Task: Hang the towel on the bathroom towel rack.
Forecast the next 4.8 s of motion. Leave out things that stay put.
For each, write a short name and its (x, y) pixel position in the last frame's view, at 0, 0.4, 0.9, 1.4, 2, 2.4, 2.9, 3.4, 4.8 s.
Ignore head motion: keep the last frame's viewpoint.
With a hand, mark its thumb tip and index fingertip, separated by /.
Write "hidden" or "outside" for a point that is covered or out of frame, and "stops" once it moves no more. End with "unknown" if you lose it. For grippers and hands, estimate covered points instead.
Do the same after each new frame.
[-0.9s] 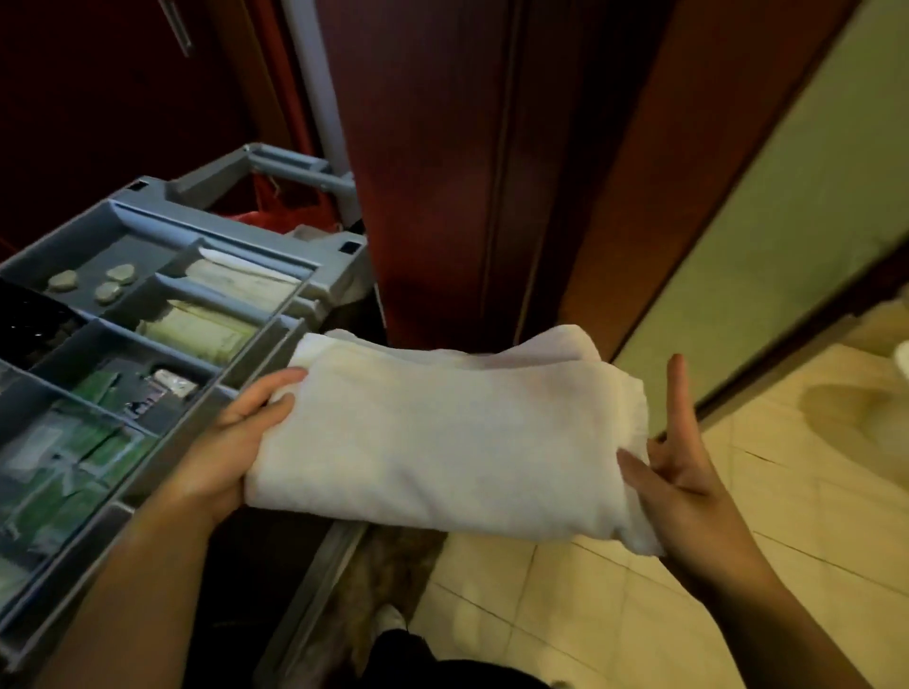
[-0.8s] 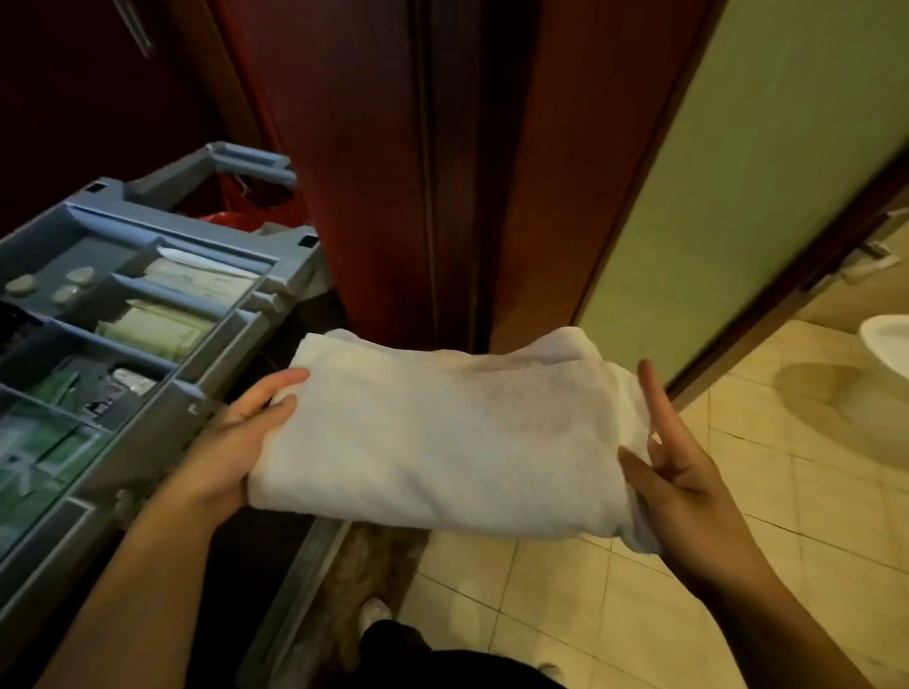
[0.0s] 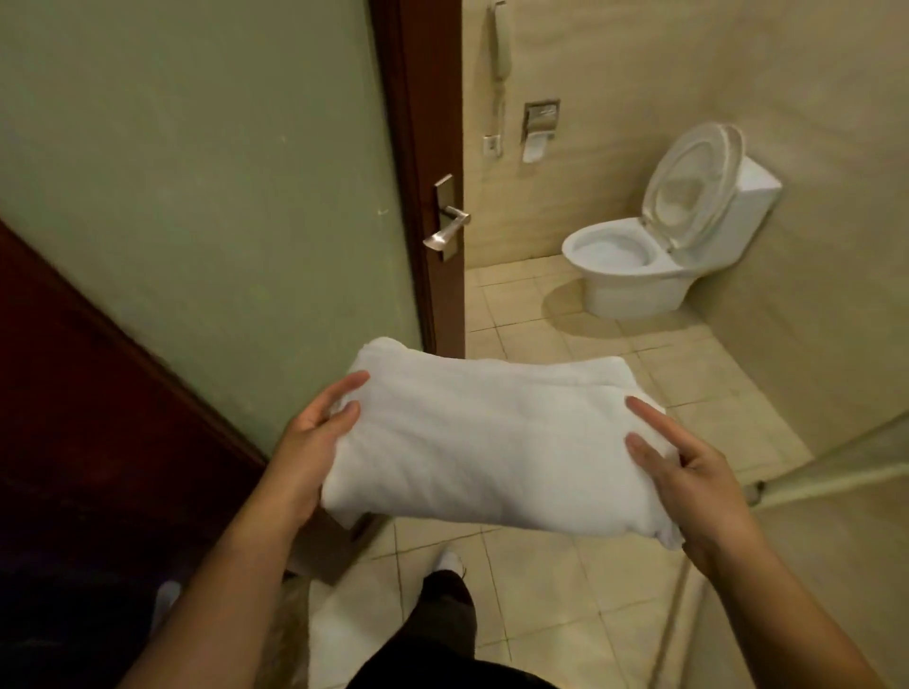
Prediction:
folded white bath towel: (500, 443) (587, 315) (629, 235) (723, 159) (805, 45) outside outside outside outside
left hand: (359, 406)/(368, 378) (491, 270)/(493, 258) (549, 194)/(556, 187) (645, 127)/(646, 119) (718, 29)/(719, 13) outside outside outside outside
right hand: (628, 432)/(629, 400) (698, 315)/(703, 290) (732, 240)/(739, 223) (825, 156)/(831, 137) outside outside outside outside outside

